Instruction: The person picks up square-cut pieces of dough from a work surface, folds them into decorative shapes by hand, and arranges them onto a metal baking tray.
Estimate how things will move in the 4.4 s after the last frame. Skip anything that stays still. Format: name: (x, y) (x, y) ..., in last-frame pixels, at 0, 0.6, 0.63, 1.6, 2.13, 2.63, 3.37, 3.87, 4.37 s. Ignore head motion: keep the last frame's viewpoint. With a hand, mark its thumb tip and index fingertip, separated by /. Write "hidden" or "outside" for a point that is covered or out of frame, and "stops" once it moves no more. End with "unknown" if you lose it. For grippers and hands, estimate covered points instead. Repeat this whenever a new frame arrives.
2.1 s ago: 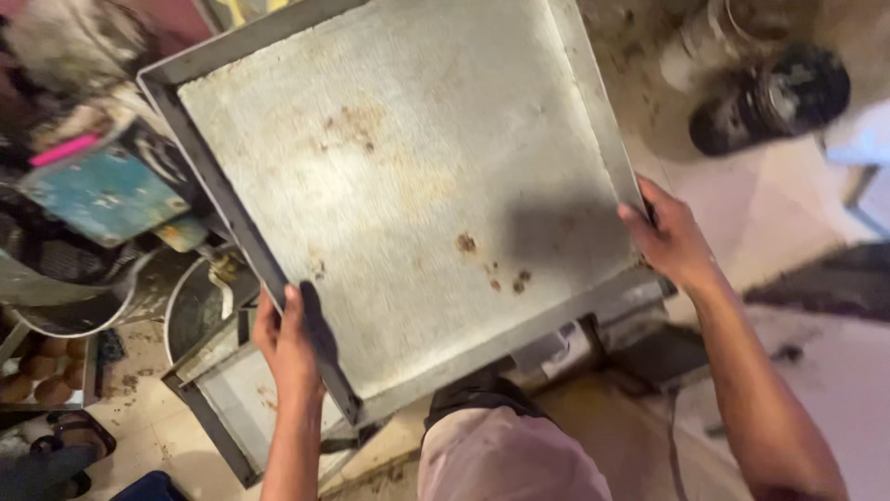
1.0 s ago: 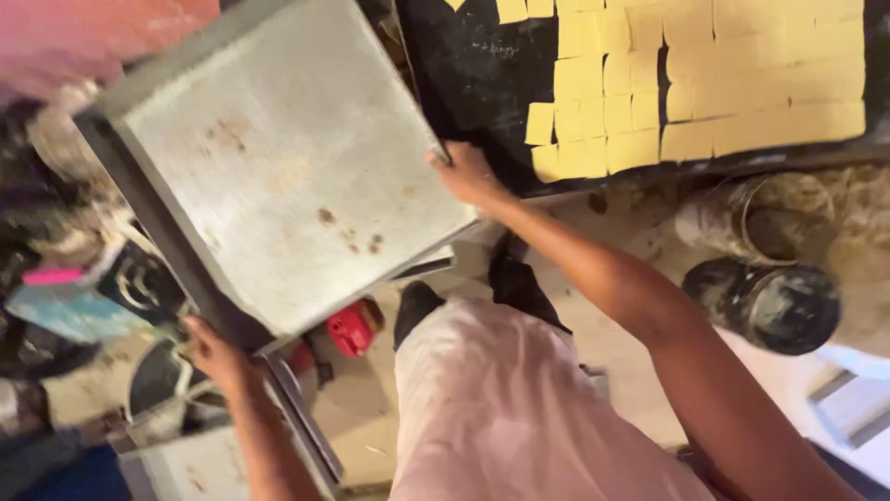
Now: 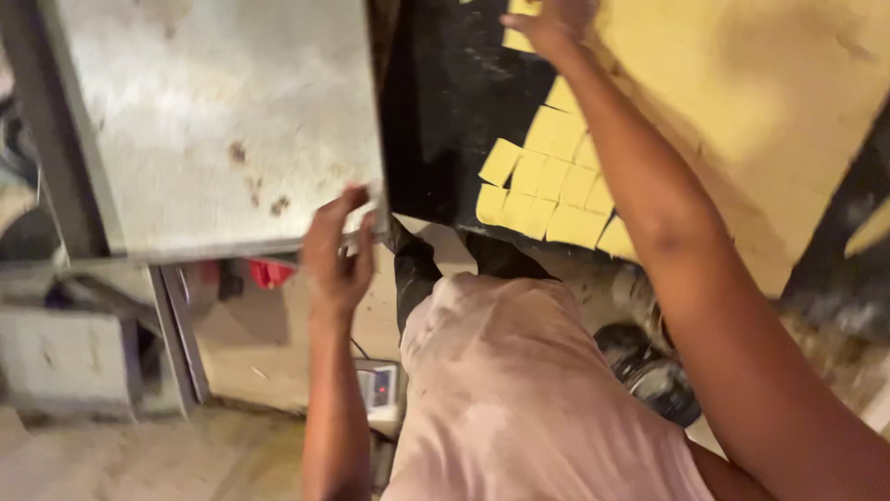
yellow dough piece: (492, 77) (401, 156) (394, 162) (332, 210) (151, 210) (125, 215) (118, 211) stops
left hand: (366, 213)/(354, 186) (394, 166)/(382, 136) (387, 170)/(377, 141) (306, 219)/(303, 203) (131, 228)/(114, 220) (62, 265)/(27, 259) (467, 104)/(468, 70) (530, 9)/outside outside

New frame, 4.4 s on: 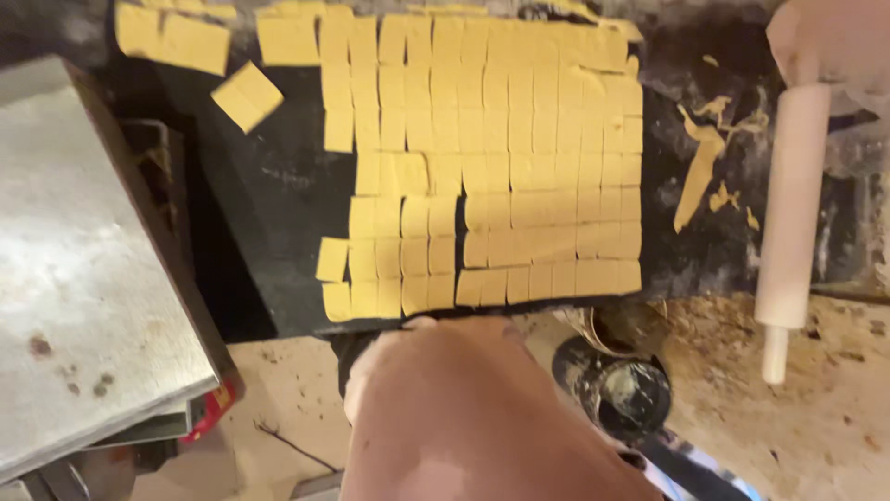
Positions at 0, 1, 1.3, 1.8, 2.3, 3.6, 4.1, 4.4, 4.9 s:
yellow dough piece: (406, 173) (406, 173) (375, 204) (304, 255) (216, 308) outside stops
left hand: (80, 176)/(23, 131) (283, 241)/(265, 215) (351, 247)/(337, 222) (284, 254)/(290, 232) (205, 306)/(209, 281) outside outside outside (243, 297)/(220, 275)
right hand: (548, 308)/(552, 290) (405, 165)/(404, 136) (399, 193)/(409, 182) (330, 280)/(293, 248) (245, 305)/(207, 299) outside outside outside (409, 196)/(417, 183)

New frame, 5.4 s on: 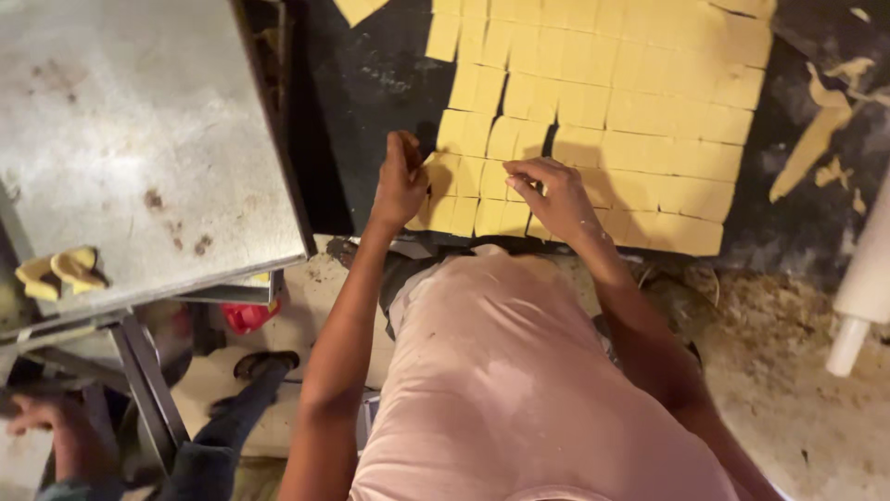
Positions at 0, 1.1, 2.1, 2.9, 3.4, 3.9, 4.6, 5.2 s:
yellow dough piece: (423, 167) (126, 265) (126, 257) stops
yellow dough piece: (420, 214) (420, 214) (381, 206) (372, 204) (194, 264) (156, 243) stops
yellow dough piece: (456, 175) (456, 175) (456, 175) hidden hidden hidden (458, 168) (400, 178)
left hand: (418, 172)/(412, 145) (100, 294)/(36, 334) (387, 219)/(368, 202) (362, 207)/(359, 183) (193, 273)/(176, 253) (88, 319)/(9, 341) (444, 166)/(430, 160) (390, 180)/(393, 148)
right hand: (508, 181)/(508, 166) (104, 271)/(96, 265) (458, 165)/(459, 151) (397, 216)/(369, 204) (192, 260)/(182, 251) (160, 236)/(135, 234) (484, 146)/(479, 127) (427, 176)/(403, 168)

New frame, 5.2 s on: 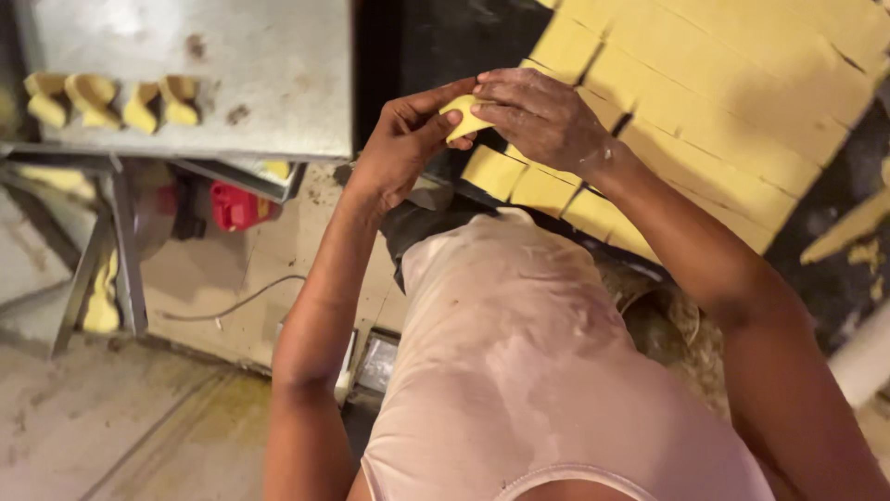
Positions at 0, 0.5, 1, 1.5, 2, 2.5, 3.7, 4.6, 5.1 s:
yellow dough piece: (466, 116) (258, 123) (211, 111) (221, 105) stops
yellow dough piece: (531, 87) (531, 87) (531, 87) (531, 87) (560, 11) (372, 115) (257, 108) stops
yellow dough piece: (566, 46) (566, 46) (566, 46) (566, 46) hidden hidden hidden (513, 101) (343, 175)
left hand: (457, 113)/(470, 81) (258, 131)/(215, 110) (110, 174)/(28, 181) (471, 90)/(470, 73) (561, 16)/outside (359, 109)/(321, 61) (211, 120)/(161, 88) (502, 103)/(509, 65) (344, 178)/(301, 116)
right hand: (493, 124)/(476, 106) (265, 116)/(260, 112) (214, 103)/(194, 87) (575, 61)/(587, 43) (631, 132)/(639, 110) (401, 117)/(369, 115) (426, 33)/outside (550, 123)/(526, 93) (365, 179)/(334, 187)

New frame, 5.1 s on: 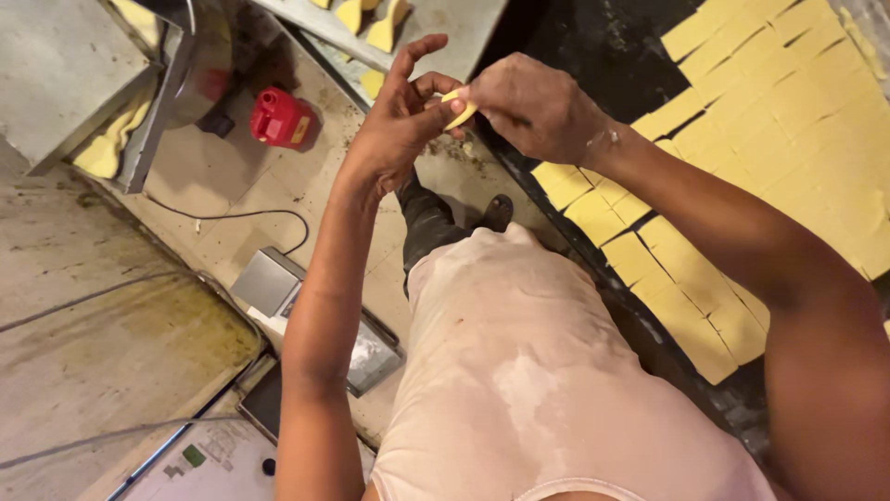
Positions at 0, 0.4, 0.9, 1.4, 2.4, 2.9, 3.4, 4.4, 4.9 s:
yellow dough piece: (459, 106) (432, 44) (447, 51) stops
yellow dough piece: hidden hidden hidden (615, 137) (566, 68) outside outside outside outside
yellow dough piece: hidden hidden hidden hidden hidden hidden hidden (712, 6) (671, 42)
left hand: (461, 107)/(444, 38) (413, 40)/outside (373, 43)/outside (624, 125)/(620, 113) (558, 65)/(571, 32) outside outside (597, 93)/(605, 74) (675, 34)/(651, 3)
right hand: (481, 117)/(459, 106) (443, 27)/(431, 10) (463, 39)/(431, 13) (665, 171)/(669, 163) (581, 82)/(585, 66) outside outside (661, 114)/(666, 109) (738, 291)/(742, 286)

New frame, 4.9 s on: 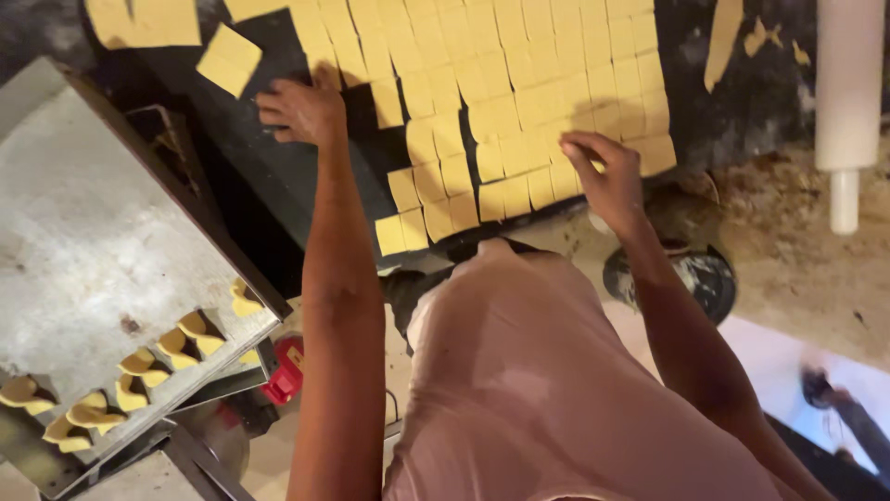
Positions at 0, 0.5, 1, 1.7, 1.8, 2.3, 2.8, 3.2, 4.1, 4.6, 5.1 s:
yellow dough piece: (324, 75) (289, 104) (119, 320) (45, 369) (55, 366) stops
yellow dough piece: (229, 60) (229, 60) (229, 60) (229, 60) (229, 60) (224, 46) (292, 107) (304, 204) (53, 399) (55, 370) outside
yellow dough piece: (387, 103) (387, 103) (387, 103) (387, 103) (387, 103) (387, 103) (382, 100) (312, 150) (290, 157) stops
left hand: (320, 66)/(285, 77) (274, 111)/(249, 96) (128, 318)/(117, 309) outside outside (236, 69)/(203, 65) (288, 119)/(268, 106) (308, 206)/(284, 187) (84, 380)/(82, 374) (58, 446)/(34, 457) (94, 339)/(79, 326)
right hand: (562, 145)/(562, 133) (367, 137)/(332, 113) (118, 308)/(105, 306) (48, 352)/(14, 358) (41, 344)/(7, 347) (403, 111)/(403, 98) (398, 130)/(387, 113) (345, 153)/(301, 156) (80, 363)/(70, 360) (76, 333)/(63, 335) (205, 225)/(200, 217)

